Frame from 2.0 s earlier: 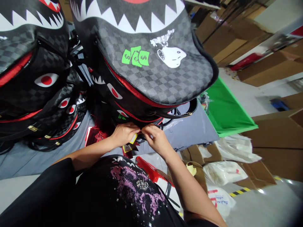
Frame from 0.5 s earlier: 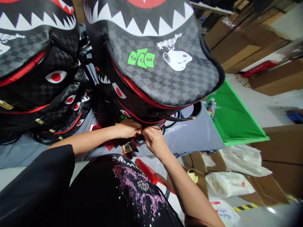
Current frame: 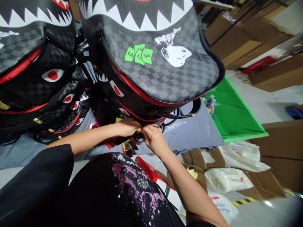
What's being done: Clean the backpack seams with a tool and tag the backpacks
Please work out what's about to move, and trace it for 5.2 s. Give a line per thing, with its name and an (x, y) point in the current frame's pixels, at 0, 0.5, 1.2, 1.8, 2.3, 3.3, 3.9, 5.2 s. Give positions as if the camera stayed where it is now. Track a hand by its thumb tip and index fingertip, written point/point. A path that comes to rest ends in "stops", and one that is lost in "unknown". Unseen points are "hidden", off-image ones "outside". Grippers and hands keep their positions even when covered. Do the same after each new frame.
red and yellow hang tag bunch: (129, 146) (130, 145) (122, 149) (123, 149) (124, 148) (123, 147) (118, 150) hidden
left hand: (139, 130)/(137, 133) (141, 131)/(139, 129) (141, 132)/(139, 131) (139, 133)/(139, 132) (138, 132)/(138, 133) (138, 130)/(138, 130) (138, 131)/(140, 131) (98, 113)/(92, 105)
right hand: (145, 131)/(141, 134) (143, 130)/(142, 134) (142, 129)/(144, 127) (142, 129)/(144, 129) (141, 129)/(143, 129) (141, 128)/(143, 128) (142, 127)/(145, 127) (109, 131)/(109, 137)

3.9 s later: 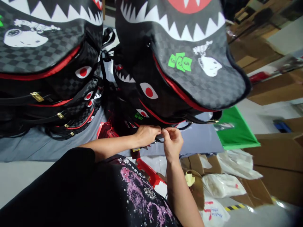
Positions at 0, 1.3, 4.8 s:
red and yellow hang tag bunch: hidden (117, 132) (131, 149)
left hand: (159, 133)/(160, 133) (114, 112)/(107, 103) (171, 121)/(170, 120)
right hand: (164, 129)/(166, 130) (127, 131)/(127, 137) unknown

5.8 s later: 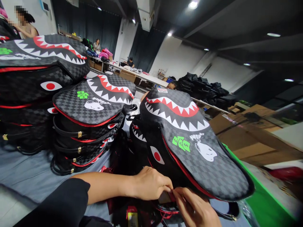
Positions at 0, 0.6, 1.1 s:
red and yellow hang tag bunch: (132, 217) outside outside
left hand: (169, 191)/(171, 191) (173, 193)/(174, 197) (177, 196)/(177, 200)

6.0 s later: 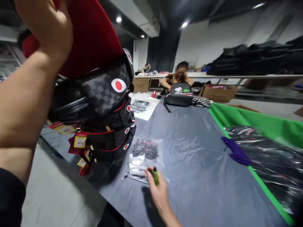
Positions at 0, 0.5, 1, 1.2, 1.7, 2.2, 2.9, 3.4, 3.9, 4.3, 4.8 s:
black checkered shark-mouth backpack: hidden hidden outside outside outside outside (137, 223) (138, 217) (137, 206) (137, 202) (139, 206)
lime-green pen-shaped tool: (155, 177) (165, 188) (176, 202) (169, 208) outside outside outside outside outside (164, 221) (163, 165)

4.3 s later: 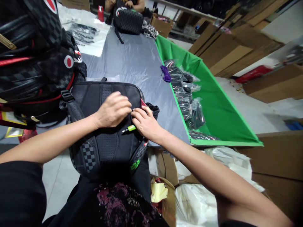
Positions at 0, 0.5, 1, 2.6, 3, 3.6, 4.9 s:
black checkered shark-mouth backpack: (108, 129) (111, 130) (110, 130) (111, 126) (138, 152) (132, 179) (126, 157)
lime-green pen-shaped tool: (131, 129) (126, 86) (156, 129) (162, 138) (271, 194) (154, 175) (146, 137)
left hand: (125, 113)/(128, 108) (105, 92)/(100, 81) (134, 127)/(133, 119) (137, 134)/(132, 133) (205, 198)/(170, 184) (131, 141)/(139, 124) (129, 125)/(136, 103)
right hand: (133, 122)/(132, 122) (133, 84)/(130, 84) (159, 126)/(149, 118) (145, 135)/(142, 136) (226, 185)/(204, 158) (144, 157)/(147, 157) (136, 136)/(135, 132)

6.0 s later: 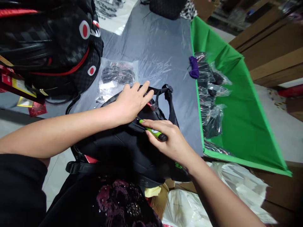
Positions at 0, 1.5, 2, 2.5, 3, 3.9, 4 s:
black checkered shark-mouth backpack: (128, 142) (124, 144) (125, 145) (127, 147) (125, 146) (134, 156) (133, 157)
lime-green pen-shaped tool: (153, 130) (148, 130) (146, 130) (148, 131) (148, 135) (138, 135) (137, 134)
left hand: (143, 114)/(154, 92) (139, 110)/(151, 92) (138, 111)/(150, 92) (137, 111)/(150, 92) (132, 121)/(152, 92) (115, 114)/(136, 89) (116, 114)/(135, 89)
right hand: (148, 131)/(139, 125) (142, 127)/(139, 123) (142, 127)/(138, 123) (142, 127)/(139, 123) (146, 131)/(139, 127) (135, 135)/(131, 127) (133, 133)/(128, 127)

